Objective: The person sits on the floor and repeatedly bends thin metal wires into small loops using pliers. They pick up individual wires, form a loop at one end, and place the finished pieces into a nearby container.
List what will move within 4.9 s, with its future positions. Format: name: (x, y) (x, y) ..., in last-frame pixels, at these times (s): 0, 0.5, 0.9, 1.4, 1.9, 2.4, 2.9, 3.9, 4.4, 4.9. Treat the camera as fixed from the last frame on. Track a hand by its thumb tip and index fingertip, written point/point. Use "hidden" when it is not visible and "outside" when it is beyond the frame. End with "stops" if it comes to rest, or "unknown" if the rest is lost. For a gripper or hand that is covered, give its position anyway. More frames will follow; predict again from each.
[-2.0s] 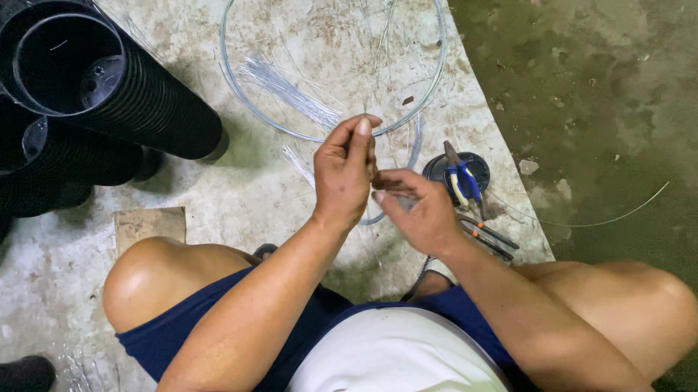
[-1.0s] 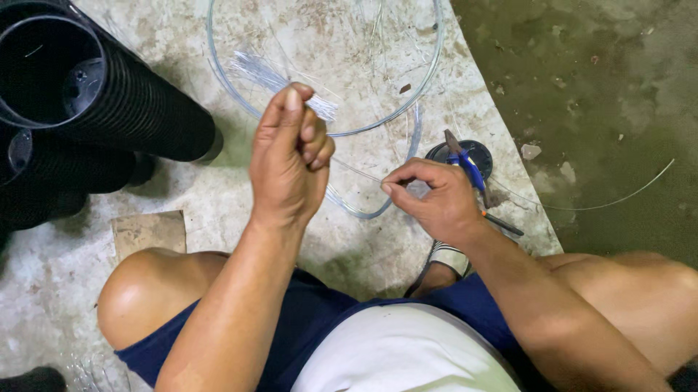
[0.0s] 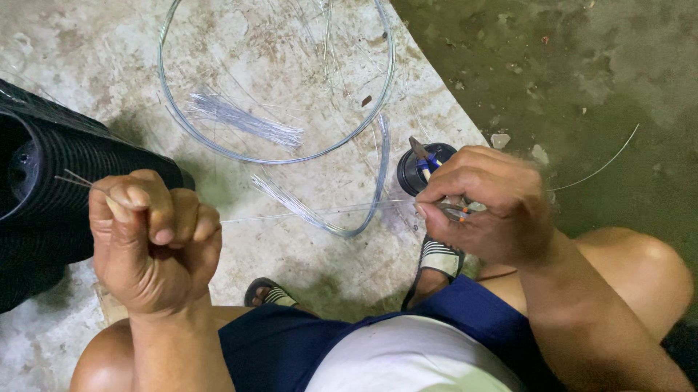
thin silver wire: (316, 211) (308, 197) (327, 136) (264, 169) (255, 168) (342, 196) (343, 190) (333, 155) (243, 96) (376, 203)
thin silver wire: (316, 211) (308, 197) (327, 136) (264, 169) (255, 168) (342, 196) (343, 190) (333, 155) (243, 96) (376, 203)
left hand: (113, 205)/(144, 218) (125, 176)/(155, 183) (333, 190)/(323, 177) (358, 199)/(360, 191) (353, 194)/(353, 190) (353, 203)/(353, 201) (360, 207)/(358, 222) (361, 211)/(358, 228) (351, 215)/(352, 209) (362, 209)/(364, 220)
right hand: (421, 206)/(430, 197) (420, 198)/(423, 192) (394, 171)/(395, 172) (373, 199)/(373, 196) (374, 194)/(368, 194) (370, 199)/(369, 199) (370, 218)/(372, 210) (372, 227)/(365, 216) (381, 202)/(377, 208) (372, 212)/(373, 207)

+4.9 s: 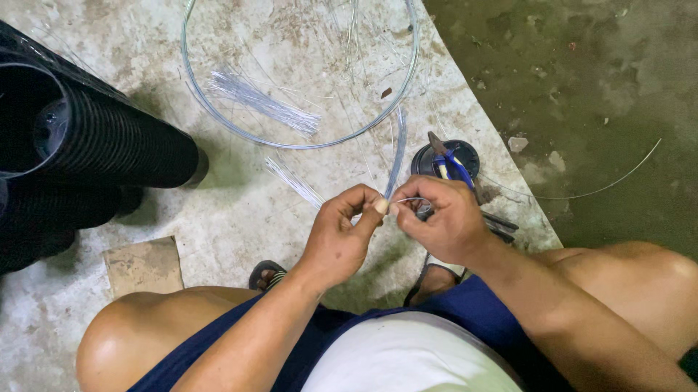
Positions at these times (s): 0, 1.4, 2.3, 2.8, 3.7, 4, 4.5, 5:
thin silver wire: (401, 200) (397, 195) (311, 172) (313, 152) (300, 155) (297, 144) (349, 154) (390, 175)
thin silver wire: (401, 200) (440, 178) (458, 142) (372, 109) (350, 80) hidden hidden hidden
left hand: (387, 205)/(387, 217) (388, 206)/(390, 199) (318, 192)/(302, 160) (311, 165)/(315, 151) (300, 164)/(304, 154) (295, 154)/(306, 145) (346, 163)/(355, 148) (384, 183)/(388, 173)
right hand: (396, 210)/(398, 205) (494, 143)/(498, 159) (490, 128)/(495, 143) (374, 125)/(373, 127) (356, 125)/(356, 124) (395, 86)/(397, 82) (394, 159)/(389, 148) (408, 174)/(399, 156)

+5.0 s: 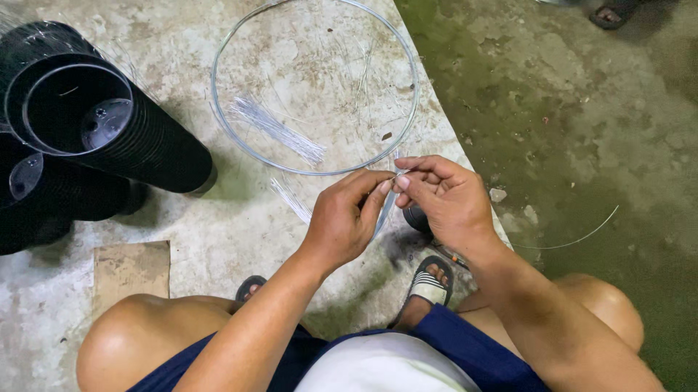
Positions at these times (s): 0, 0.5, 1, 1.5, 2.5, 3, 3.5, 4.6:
thin silver wire: (390, 181) (387, 190) (369, 199) (351, 214) (357, 220) (359, 224) (358, 225) (378, 207)
left hand: (386, 184)/(390, 177) (390, 189)/(392, 185) (381, 202)/(386, 182) (378, 208)/(384, 191) (383, 210)/(385, 199) (381, 211)/(385, 200) (379, 212)/(384, 199) (373, 207)/(376, 207)
right hand: (404, 183)/(398, 168) (408, 177)/(403, 178) (402, 186)/(405, 189) (400, 197)/(400, 198) (417, 197)/(411, 197) (412, 202)/(412, 198) (413, 200)/(412, 197) (398, 208)/(396, 203)

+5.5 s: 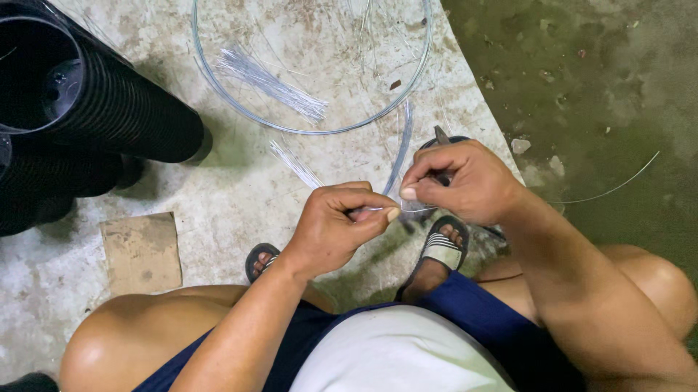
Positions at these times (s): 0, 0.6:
thin silver wire: (387, 209) (385, 187)
left hand: (392, 216)/(395, 212) (378, 188)/(379, 183)
right hand: (410, 196)/(408, 193) (394, 198)/(392, 195)

